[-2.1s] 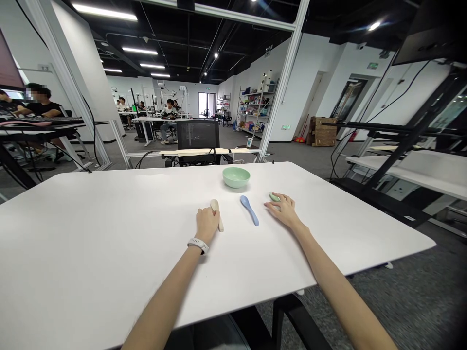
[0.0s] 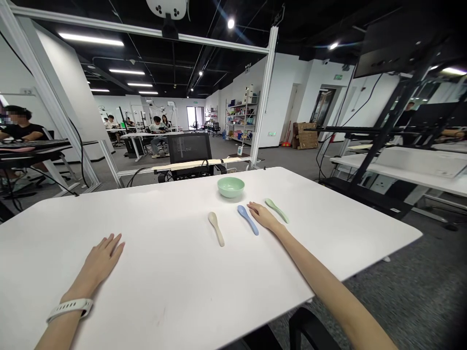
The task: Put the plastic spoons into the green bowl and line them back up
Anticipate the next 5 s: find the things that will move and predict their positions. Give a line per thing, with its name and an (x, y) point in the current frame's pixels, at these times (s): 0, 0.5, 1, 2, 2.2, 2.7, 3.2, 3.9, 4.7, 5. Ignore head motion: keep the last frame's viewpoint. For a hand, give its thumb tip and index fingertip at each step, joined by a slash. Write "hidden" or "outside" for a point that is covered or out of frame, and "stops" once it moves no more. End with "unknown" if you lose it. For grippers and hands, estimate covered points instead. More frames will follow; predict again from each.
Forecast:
beige plastic spoon: (216, 227) (216, 227) (216, 227) (230, 186) (231, 189) (235, 190) (235, 190) (232, 188) (212, 216) (211, 225)
right hand: (251, 209)/(244, 207) (251, 209)/(245, 207) (250, 205)/(244, 202) (233, 186)/(233, 182) (233, 187)/(232, 184) (252, 203)/(246, 198) (253, 212)/(247, 209) (232, 189)/(235, 188) (215, 219)/(217, 224) (211, 228)/(211, 229)

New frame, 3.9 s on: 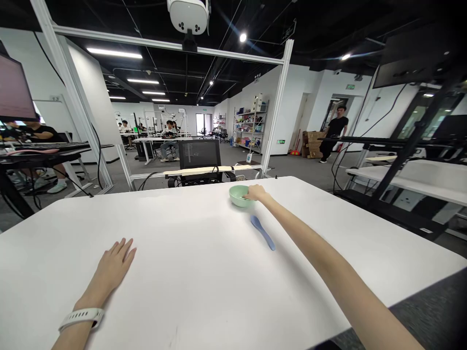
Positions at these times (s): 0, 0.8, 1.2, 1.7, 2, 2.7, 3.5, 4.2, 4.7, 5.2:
beige plastic spoon: (244, 196) (224, 225) (222, 235) stops
blue plastic spoon: (263, 232) (263, 232) (263, 232) (257, 225) (295, 211) (267, 223) (293, 215) (291, 217) (297, 221) (297, 221)
green plastic spoon: (293, 222) (293, 222) (293, 222) (293, 222) (293, 222) (262, 226) (266, 229) stops
right hand: (244, 197)/(247, 196) (228, 229)/(231, 234) (224, 238)/(224, 239) (258, 227)/(262, 225) (290, 220)/(295, 218) (266, 233)/(272, 234) (293, 218)/(297, 219) (293, 220)/(296, 220) (293, 216)/(300, 213) (223, 260)/(217, 236)

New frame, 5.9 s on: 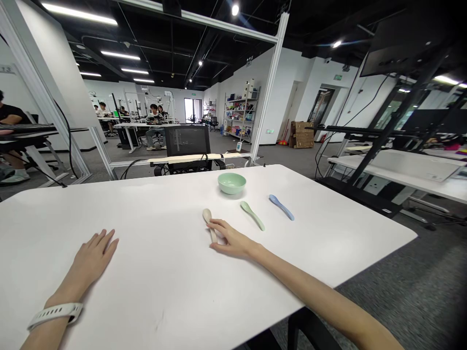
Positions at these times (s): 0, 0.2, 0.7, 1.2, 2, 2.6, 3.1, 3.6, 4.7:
beige plastic spoon: (210, 225) (210, 225) (210, 225) (210, 225) (210, 225) (208, 220) (232, 181) stops
right hand: (211, 248)/(204, 226) (211, 248)/(205, 224) (211, 247)/(205, 224) (222, 220)/(218, 205) (258, 204)/(252, 201) (206, 231)/(203, 221) (237, 182)/(234, 181) (245, 182)/(243, 179) (233, 182)/(234, 180)

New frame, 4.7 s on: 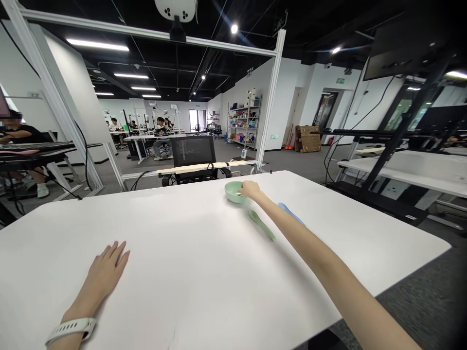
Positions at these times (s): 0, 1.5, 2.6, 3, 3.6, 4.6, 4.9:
beige plastic spoon: (240, 193) (258, 222) stops
green plastic spoon: (262, 225) (232, 228) (227, 234) stops
left hand: (125, 253)/(122, 244) (247, 247)/(242, 229) (238, 249)/(233, 230) (237, 249)/(233, 229) (237, 247)/(233, 227) (141, 248)/(138, 238) (141, 248)/(139, 239)
right hand: (241, 191)/(241, 188) (259, 221)/(261, 229) (261, 226)/(261, 226) (261, 226)/(261, 226) (259, 224)/(260, 224) (264, 216)/(257, 211) (264, 215)/(258, 211)

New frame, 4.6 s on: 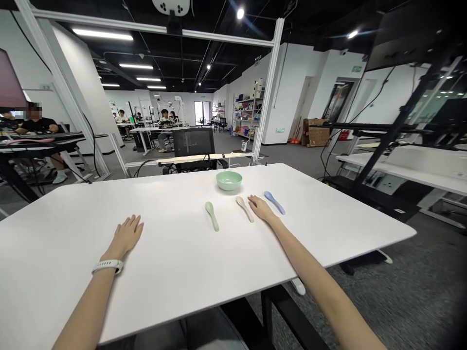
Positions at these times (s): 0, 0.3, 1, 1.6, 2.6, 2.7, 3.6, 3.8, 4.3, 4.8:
beige plastic spoon: (244, 208) (244, 208) (244, 208) (244, 208) (244, 208) (244, 208) (244, 208) (244, 208) (244, 208) (239, 184)
left hand: (140, 224)/(139, 217) (140, 224)/(139, 217) (140, 224)/(139, 218) (212, 232)/(215, 223) (212, 235)/(214, 227) (212, 234)/(214, 225) (138, 225)/(136, 218) stops
right hand: (250, 203)/(245, 199) (250, 202)/(246, 199) (251, 202)/(245, 199) (251, 202)/(246, 199) (250, 202)/(246, 199) (250, 202)/(246, 199) (250, 201)/(246, 199) (250, 202)/(245, 199) (247, 199)/(247, 195) (245, 187)/(242, 183)

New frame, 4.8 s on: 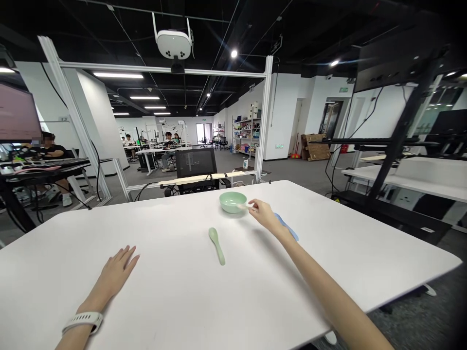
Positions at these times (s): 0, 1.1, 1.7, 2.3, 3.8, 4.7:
beige plastic spoon: (244, 206) (238, 205) (238, 205) (234, 204) (252, 233) (252, 233)
blue plastic spoon: (287, 227) (287, 227) (287, 227) (287, 227) (258, 216) (201, 243)
green plastic spoon: (217, 245) (217, 245) (217, 245) (217, 245) (217, 245) (216, 235)
left hand: (136, 258)/(133, 249) (136, 259)/(134, 249) (134, 260)/(134, 249) (136, 259)/(134, 249) (193, 240)/(194, 245) (201, 235)/(199, 248)
right hand: (251, 209)/(247, 205) (260, 217)/(257, 212) (258, 211)/(255, 209) (236, 205)/(237, 202) (262, 226)/(260, 227) (220, 244)/(216, 236)

